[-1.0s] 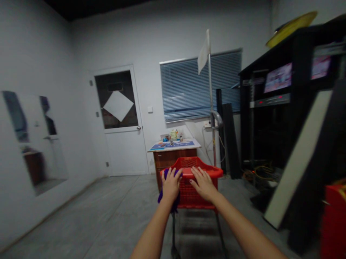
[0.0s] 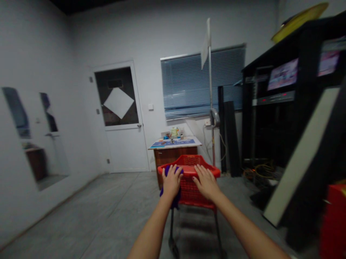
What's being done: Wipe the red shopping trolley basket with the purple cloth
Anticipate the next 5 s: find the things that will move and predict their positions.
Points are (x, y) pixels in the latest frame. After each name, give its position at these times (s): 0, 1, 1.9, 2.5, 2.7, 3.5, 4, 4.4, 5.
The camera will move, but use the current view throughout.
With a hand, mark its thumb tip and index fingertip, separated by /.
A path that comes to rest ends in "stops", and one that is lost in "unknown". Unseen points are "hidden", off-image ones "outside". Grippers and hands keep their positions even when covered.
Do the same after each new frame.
purple cloth: (171, 187) (176, 187) (177, 192) (177, 190) (178, 190) (176, 189) (174, 190) (176, 189) (176, 193)
left hand: (181, 174)/(182, 167) (185, 172)/(185, 166) (186, 170)/(186, 166) (187, 171)/(188, 166) (188, 175)/(189, 168) (186, 175)/(186, 168) (183, 176)/(184, 168) (187, 177)/(188, 169) (183, 180)/(186, 172)
right hand: (193, 177)/(194, 166) (193, 180)/(194, 167) (192, 182)/(194, 167) (192, 183)/(195, 167) (191, 183)/(194, 168) (193, 185)/(195, 170) (189, 186)/(192, 170) (196, 185)/(199, 171) (186, 189)/(192, 171)

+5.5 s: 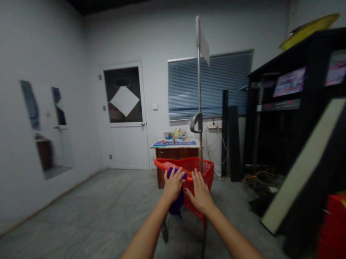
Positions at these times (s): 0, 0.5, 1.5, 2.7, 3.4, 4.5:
purple cloth: (176, 193) (174, 190) (179, 190) (170, 191) (164, 191) (154, 187)
left hand: (183, 180)/(186, 173) (183, 177)/(185, 171) (185, 180)/(189, 173) (177, 178)/(180, 172) (173, 178)/(176, 171) (167, 180)/(168, 172)
right hand: (186, 188)/(192, 171) (190, 187)/(196, 171) (187, 184)/(193, 170) (191, 182)/(196, 171) (184, 182)/(187, 173) unknown

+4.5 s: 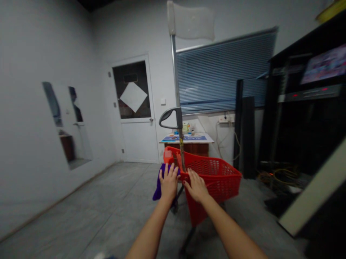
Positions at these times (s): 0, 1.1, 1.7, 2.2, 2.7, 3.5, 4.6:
purple cloth: (165, 181) (161, 181) (167, 190) (169, 185) (167, 186) (170, 191) (173, 187)
left hand: (177, 175)/(179, 167) (171, 174)/(172, 165) (170, 181)/(176, 173) (183, 180)/(186, 172) (181, 178)/(181, 171) (181, 181)/(182, 172) (180, 174)/(181, 170)

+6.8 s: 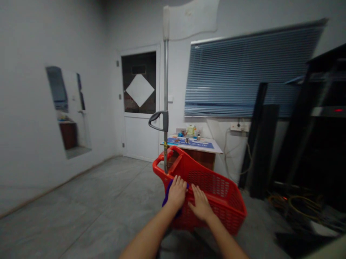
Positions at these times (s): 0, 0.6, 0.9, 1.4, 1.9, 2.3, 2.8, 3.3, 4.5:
purple cloth: (174, 198) (179, 207) (176, 201) (177, 204) (184, 210) (181, 204) (180, 207) (180, 208) (188, 208)
left hand: (185, 187)/(185, 183) (187, 187)/(186, 185) (187, 188)/(187, 186) (188, 189)/(187, 187) (191, 191)/(190, 189) (191, 193)/(191, 187) (189, 191)/(188, 188) (188, 192)/(189, 188) (196, 197)/(197, 192)
right hand: (189, 202)/(191, 186) (190, 204)/(192, 187) (189, 204)/(192, 188) (194, 206)/(197, 188) (197, 207)/(198, 192) (198, 201)/(197, 190) (197, 202)/(197, 191) (198, 203)/(198, 191) (203, 204)/(201, 193)

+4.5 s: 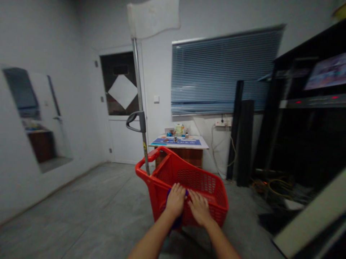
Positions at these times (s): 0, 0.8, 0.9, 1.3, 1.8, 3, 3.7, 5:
red shopping trolley: (183, 190) (180, 188) (180, 188) (179, 188) (179, 187) (177, 188) (176, 187) (173, 185)
purple cloth: (176, 206) (169, 206) (171, 207) (169, 207) (169, 205) (174, 213) (175, 214) (173, 220)
right hand: (190, 201)/(189, 190) (194, 203)/(192, 192) (192, 204)/(191, 192) (188, 205)/(187, 192) (188, 206)/(187, 193) (192, 210)/(191, 197) (193, 212)/(191, 198) (186, 215)/(185, 201)

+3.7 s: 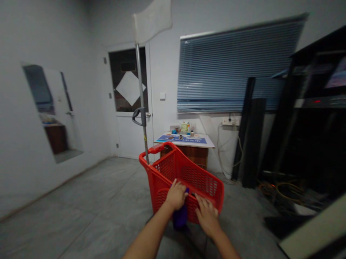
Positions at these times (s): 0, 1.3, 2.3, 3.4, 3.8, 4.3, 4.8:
red shopping trolley: (182, 183) (178, 181) (177, 181) stops
purple cloth: (180, 209) (178, 214) (178, 215) (173, 212) (176, 216) (175, 214) (176, 209)
left hand: (188, 194)/(189, 190) (186, 196)/(186, 191) (185, 198)/(186, 193) (182, 194)/(182, 191) (186, 199)/(185, 197) (183, 198)/(184, 194) (185, 200)/(186, 195)
right hand: (198, 208)/(196, 194) (191, 211)/(190, 197) (191, 213)/(190, 200) (193, 214)/(191, 200) (194, 216)/(192, 203) (192, 215)/(190, 202) (190, 215)/(190, 202)

